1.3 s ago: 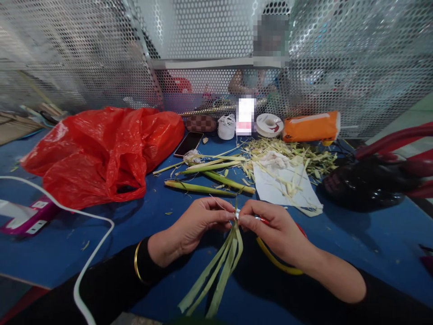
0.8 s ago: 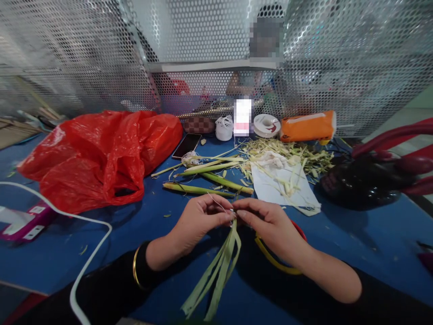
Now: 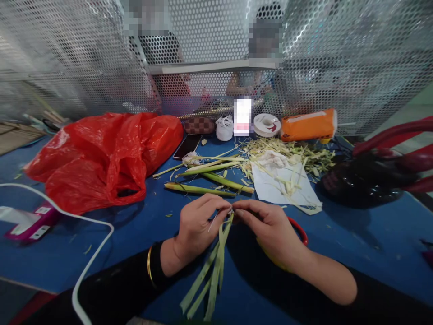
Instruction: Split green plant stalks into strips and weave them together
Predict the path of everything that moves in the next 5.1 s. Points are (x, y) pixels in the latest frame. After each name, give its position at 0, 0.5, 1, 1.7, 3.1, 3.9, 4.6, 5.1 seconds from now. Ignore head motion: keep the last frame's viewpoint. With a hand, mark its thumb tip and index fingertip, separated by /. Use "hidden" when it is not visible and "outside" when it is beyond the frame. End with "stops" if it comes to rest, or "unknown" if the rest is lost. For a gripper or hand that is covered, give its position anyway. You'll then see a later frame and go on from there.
bundle of green plant strips: (216, 258) (217, 254) (216, 252) (218, 244) (217, 251) (219, 254) stops
left hand: (229, 208)/(231, 209) (231, 211)/(232, 213) (229, 211)/(230, 214) (223, 204)/(227, 208) (230, 199)/(223, 209) (233, 210)/(230, 210) (237, 220)/(238, 223) (235, 221)/(236, 223)
right hand: (236, 211)/(226, 206) (235, 211)/(231, 214) (233, 207)/(232, 209) (242, 202)/(246, 212) (239, 201)/(243, 213) (238, 203)/(243, 213) (241, 201)/(240, 206) (241, 204)/(240, 209)

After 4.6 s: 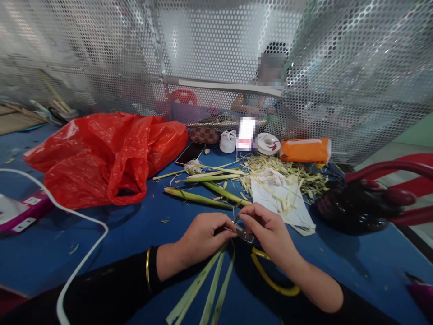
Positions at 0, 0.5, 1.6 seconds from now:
left hand: (235, 234)/(236, 237) (233, 234)/(234, 236) (235, 229)/(228, 226)
right hand: (241, 214)/(239, 219) (241, 217)/(240, 222) (234, 222)/(232, 225)

